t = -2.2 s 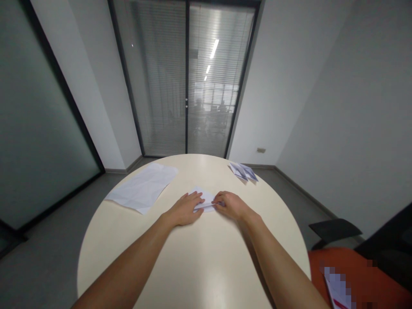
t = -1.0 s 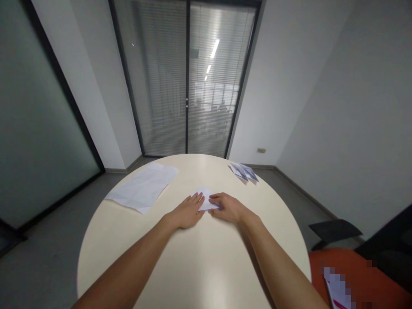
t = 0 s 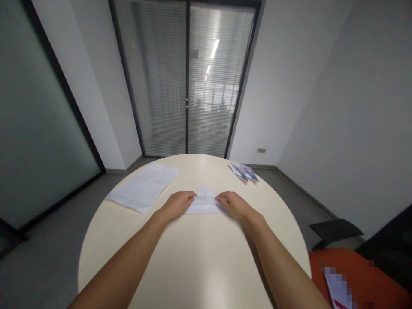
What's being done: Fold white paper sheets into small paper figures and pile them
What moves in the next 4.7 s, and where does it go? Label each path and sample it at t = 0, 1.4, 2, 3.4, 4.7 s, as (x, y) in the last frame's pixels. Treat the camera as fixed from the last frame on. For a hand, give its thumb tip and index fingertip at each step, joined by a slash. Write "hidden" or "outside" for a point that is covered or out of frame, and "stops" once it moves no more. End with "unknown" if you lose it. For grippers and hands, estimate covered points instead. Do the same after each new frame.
left hand: (193, 198)/(196, 199) (198, 205)/(205, 200) (198, 205)/(205, 201) (196, 204)/(199, 200) (197, 204)/(200, 200)
right hand: (217, 198)/(217, 204) (208, 206)/(208, 195) (207, 207)/(206, 195) (213, 204)/(213, 192) (214, 202)/(214, 191)

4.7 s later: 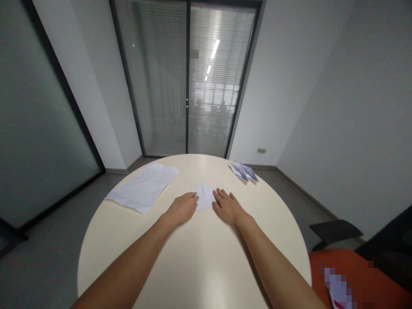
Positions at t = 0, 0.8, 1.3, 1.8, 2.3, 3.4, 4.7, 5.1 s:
partly folded white paper sheet: (205, 198) (205, 198) (204, 201) (203, 207) (202, 200) (204, 196) (208, 192) (209, 194)
left hand: (196, 204)/(199, 200) (196, 202)/(200, 201) (202, 202)/(199, 199) (199, 206)/(205, 201) (207, 213)/(205, 202) (205, 211)/(207, 208) (197, 194)/(199, 194) (197, 189)/(196, 187)
right hand: (214, 203)/(214, 191) (215, 202)/(214, 192) (212, 204)/(211, 207) (215, 204)/(209, 200) (215, 208)/(214, 210) (215, 209)/(211, 208) (220, 194)/(219, 196) (227, 186)/(224, 183)

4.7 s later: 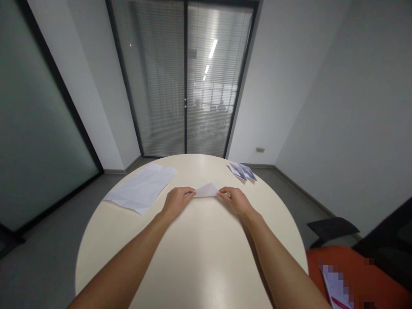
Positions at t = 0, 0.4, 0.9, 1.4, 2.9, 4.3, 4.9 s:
partly folded white paper sheet: (206, 191) (207, 193) (205, 201) (206, 204) (203, 199) stops
left hand: (195, 193)/(197, 193) (194, 188)/(194, 186) (190, 198)/(190, 195) (200, 209)/(208, 206) (205, 210)/(205, 197) (207, 218)/(207, 205) (202, 214)/(204, 205)
right hand: (218, 193)/(217, 195) (225, 186)/(222, 182) (223, 195)/(219, 189) (214, 197)/(208, 195) (209, 203)/(206, 192) (213, 200)/(212, 191) (212, 203)/(210, 193)

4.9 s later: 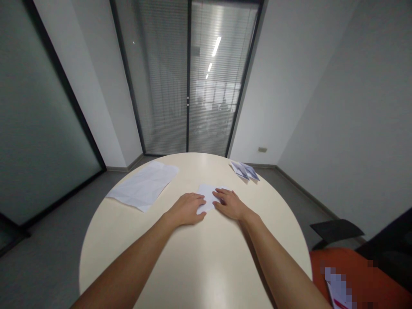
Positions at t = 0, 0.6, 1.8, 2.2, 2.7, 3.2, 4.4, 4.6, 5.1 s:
left hand: (204, 213)/(206, 205) (199, 204)/(199, 205) (197, 200)/(205, 198) (198, 203)/(205, 203) (198, 205)/(206, 205) (201, 206)/(208, 207) (197, 201)/(197, 192) (199, 196)/(197, 188) (190, 198)/(185, 194)
right hand: (214, 203)/(212, 193) (218, 202)/(214, 197) (225, 195)/(220, 185) (220, 198)/(211, 193) (209, 204)/(209, 192) (207, 203)/(207, 192) (217, 199)/(214, 188) (218, 201)/(213, 193) (211, 199)/(212, 204)

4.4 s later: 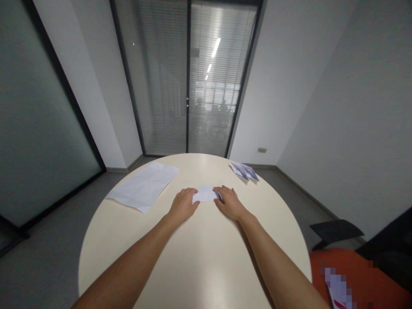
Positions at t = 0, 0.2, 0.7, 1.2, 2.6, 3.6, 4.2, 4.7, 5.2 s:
partly folded white paper sheet: (205, 193) (205, 195) (201, 198) (199, 201) (206, 199) stops
left hand: (197, 201)/(197, 192) (199, 196)/(196, 189) (190, 199)/(185, 195) (189, 204)/(184, 199) (209, 211)/(199, 200) stops
right hand: (217, 200)/(214, 188) (218, 201)/(213, 194) (211, 199)/(212, 205) (209, 206)/(203, 201) (214, 201)/(218, 191) (224, 195)/(224, 192) (226, 196)/(226, 192) (227, 196)/(226, 193) (226, 196)/(222, 192)

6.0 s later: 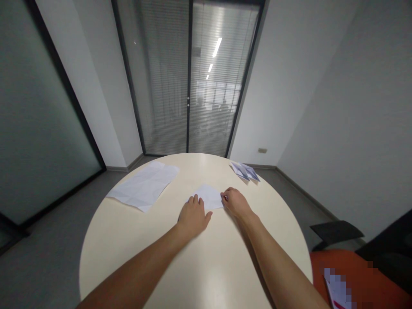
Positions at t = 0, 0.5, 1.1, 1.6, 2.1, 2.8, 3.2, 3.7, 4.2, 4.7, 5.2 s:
left hand: (211, 212)/(202, 201) (207, 209)/(202, 201) (205, 205)/(199, 203) (204, 206)/(200, 197) (202, 208)/(200, 198) (199, 204)/(199, 199) (202, 204)/(199, 201) (198, 197)/(194, 200) (194, 197)/(193, 200) (192, 197)/(194, 195) (191, 197)/(194, 191)
right hand: (224, 197)/(222, 201) (210, 204)/(214, 193) (206, 207)/(212, 192) (205, 207)/(212, 191) (207, 208)/(213, 192) (210, 209)/(212, 193) (212, 208)/(211, 195) (220, 202)/(216, 194) (221, 200)/(218, 194) (224, 197)/(222, 189) (226, 197)/(222, 188)

